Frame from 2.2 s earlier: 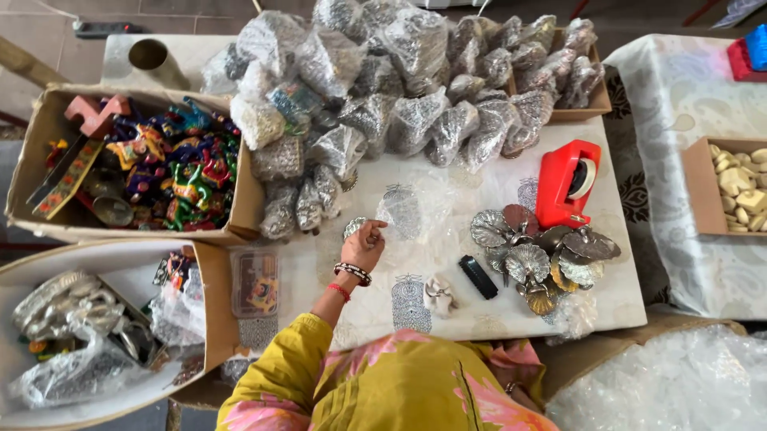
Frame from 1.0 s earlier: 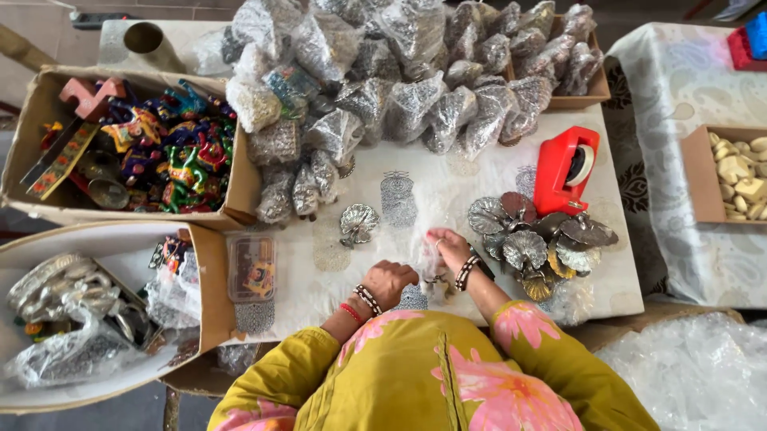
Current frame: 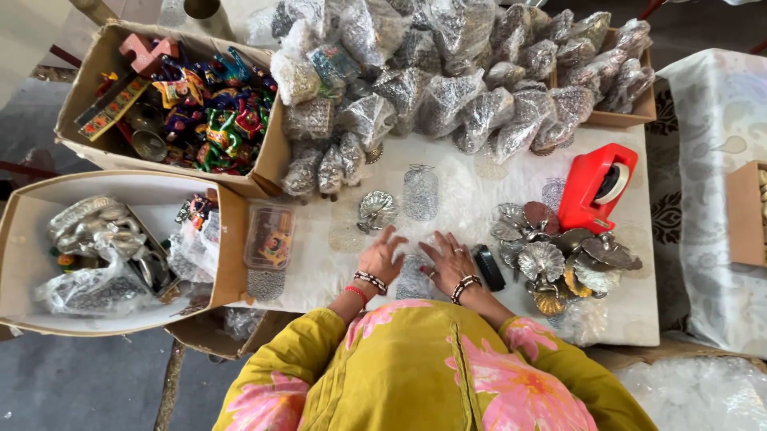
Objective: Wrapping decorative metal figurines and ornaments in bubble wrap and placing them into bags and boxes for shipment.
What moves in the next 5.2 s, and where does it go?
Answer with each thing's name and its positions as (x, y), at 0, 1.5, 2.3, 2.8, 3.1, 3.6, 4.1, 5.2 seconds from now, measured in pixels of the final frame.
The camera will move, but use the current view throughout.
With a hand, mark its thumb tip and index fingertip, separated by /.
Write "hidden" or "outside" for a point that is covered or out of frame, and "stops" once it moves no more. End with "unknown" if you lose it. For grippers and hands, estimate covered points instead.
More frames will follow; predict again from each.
clear bubble wrap sheet: (429, 227) (436, 223) (427, 223) (430, 221) (430, 215) (433, 213) (433, 206) (431, 224)
silver leaf-shaped metal ornament: (376, 211) (457, 245) (471, 240) (474, 230) (430, 212) (426, 212) (426, 212) (420, 223)
left hand: (402, 257)/(404, 239) (410, 253)/(420, 228) (399, 276)/(402, 239) (413, 273)/(421, 248) (404, 272)/(413, 266) (407, 260)/(409, 257) (419, 261)/(421, 260) (407, 224)/(413, 210)
right hand: (425, 270)/(421, 243) (461, 249)/(452, 252) (472, 243)/(465, 248) (472, 226)/(473, 235) (439, 236)/(446, 218) (491, 284)/(491, 255) (451, 260)/(454, 221) (441, 266)/(437, 244)

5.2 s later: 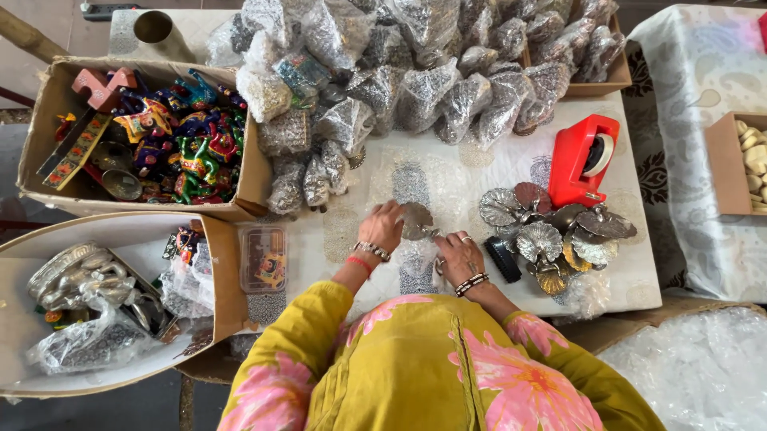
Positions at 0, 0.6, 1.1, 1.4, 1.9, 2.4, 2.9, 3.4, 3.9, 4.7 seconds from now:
clear bubble wrap sheet: (425, 221) (425, 221) (425, 221) (425, 221) (427, 218) (425, 205) (426, 203) (423, 199) (429, 195) (424, 212)
silver leaf-shaped metal ornament: (415, 221) (424, 223) (414, 201) (424, 223) (424, 218) (424, 218) (426, 211) (419, 212) (413, 217) (424, 228)
left hand: (402, 225)/(405, 210) (410, 216)/(409, 209) (402, 198)/(401, 189) (412, 218)/(410, 210) (417, 267)/(413, 249) (403, 206)/(405, 198) (423, 226)/(422, 212) (412, 213)/(421, 199) (412, 188)/(412, 170) (404, 238)/(407, 215)
right hand: (442, 261)/(434, 240) (450, 263)/(447, 257) (438, 266)/(437, 261) (439, 269)/(439, 265) (448, 246)/(448, 241) (449, 214)/(453, 207) (448, 198)/(450, 188) (424, 233)/(419, 211) (429, 235)/(419, 215) (443, 252)/(447, 221)

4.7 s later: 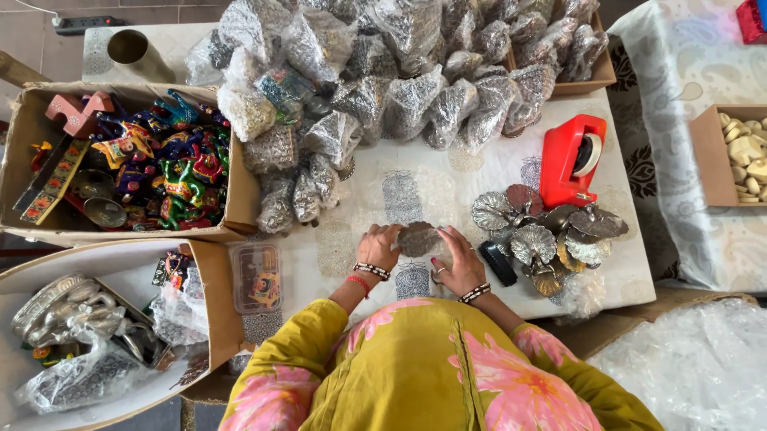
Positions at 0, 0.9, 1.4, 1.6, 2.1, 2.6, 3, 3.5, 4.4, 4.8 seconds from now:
clear bubble wrap sheet: (417, 221) (419, 226) (415, 229) (413, 229) (409, 230) (409, 233) (413, 228) (414, 227) (405, 231) (411, 233)
left hand: (398, 248)/(400, 225) (409, 258)/(419, 228) (414, 280)/(414, 281) (412, 282)/(414, 282) (412, 292)/(414, 291) (416, 289)/(419, 285) (400, 250)/(391, 243) (399, 243)/(390, 243) (405, 292)/(401, 275) (403, 276)/(403, 270)
right hand: (437, 262)/(440, 231) (447, 248)/(445, 240) (437, 249)/(435, 226) (423, 238)/(426, 212) (418, 228)/(418, 222) (424, 243)/(419, 230) (431, 261)/(416, 244) (432, 264)/(416, 244) (425, 257)/(416, 242) (424, 263)/(423, 241)

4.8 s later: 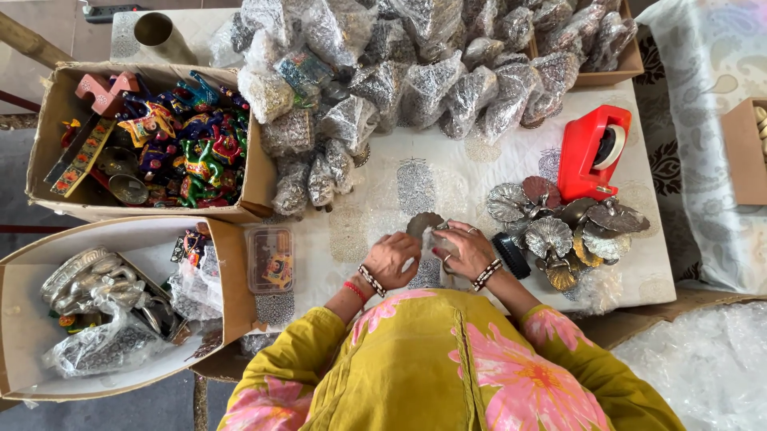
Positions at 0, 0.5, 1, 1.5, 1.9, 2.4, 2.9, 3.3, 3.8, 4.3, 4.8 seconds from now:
clear bubble wrap sheet: (425, 221) (433, 207) (436, 216) (430, 217) (425, 208) (424, 200) (417, 218) (423, 224) (428, 219) stops
left hand: (415, 264)/(416, 258) (435, 232)/(424, 195) (424, 241)/(422, 206) (419, 218)/(416, 216) (412, 203)/(409, 203) (417, 182)/(419, 155) (425, 208)/(422, 197) (420, 234)/(424, 210) (422, 241)/(429, 216) (416, 237)/(430, 232) (413, 235)/(425, 218)
right hand: (437, 253)/(437, 230) (456, 228)/(462, 225) (462, 225)/(468, 220) (460, 223)/(460, 220) (443, 236)/(423, 217) (438, 233)/(420, 216) (438, 233)/(420, 217) (438, 233)/(427, 226) (448, 236)/(437, 227) (456, 232)/(446, 196) (476, 242)/(469, 238)

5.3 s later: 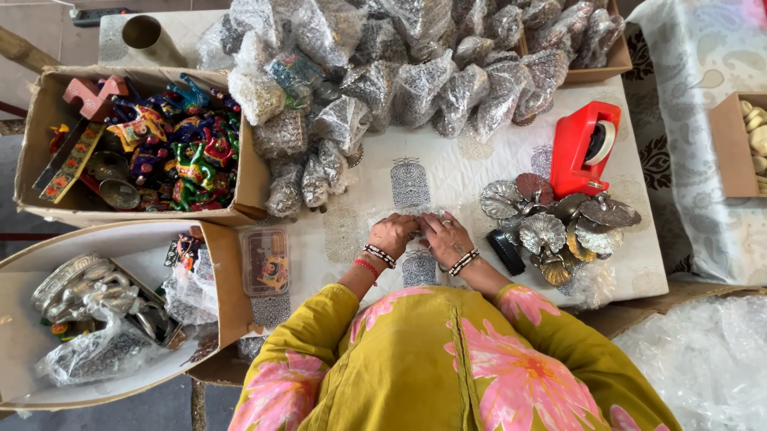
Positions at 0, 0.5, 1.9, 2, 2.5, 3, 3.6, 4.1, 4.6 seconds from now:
clear bubble wrap sheet: (419, 224) (396, 225) (403, 207) (408, 211) (410, 221) (422, 238) (420, 230) (424, 252) (421, 244)
silver leaf-shaped metal ornament: (419, 226) (415, 224) (410, 240) (411, 241) (412, 245) (419, 236) (415, 226) (422, 250) (421, 244)
left hand: (408, 234)/(416, 227) (361, 229)/(363, 230) (414, 219)/(394, 215) (419, 221)/(407, 217) (400, 194)/(382, 175) (427, 241)/(433, 217) (413, 227)/(413, 236) (414, 246)/(419, 251) (408, 248)/(411, 256)
right hand: (424, 241)/(420, 220) (431, 239)/(419, 222) (428, 237)/(421, 234) (427, 236)/(424, 236) (430, 237)/(434, 242) (438, 229)/(434, 227) (442, 211)/(446, 209) (441, 249)/(438, 259) (441, 245)/(435, 251)

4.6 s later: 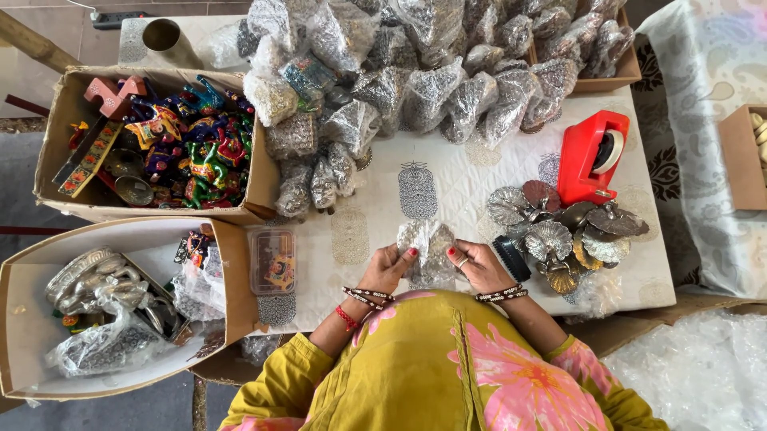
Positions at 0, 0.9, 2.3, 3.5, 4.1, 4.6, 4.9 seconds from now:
clear bubble wrap sheet: (428, 250) (413, 206) (434, 218) (449, 222) (454, 219) (449, 229) (451, 232)
silver leaf-shaped metal ornament: (428, 250) (413, 203) (431, 218) (453, 222) (451, 222) (448, 230) (449, 234)
left hand: (415, 253)/(418, 261) (398, 214)/(398, 227) (419, 218)/(404, 210) (450, 238)/(445, 225) (440, 231)/(441, 215) (434, 243)/(439, 219) (444, 246)/(443, 225)
right hand: (448, 251)/(443, 258) (434, 246)/(436, 236) (452, 234)/(451, 229) (462, 219)/(465, 205) (470, 223)/(465, 207) (450, 234)/(464, 213) (449, 235)/(465, 212)

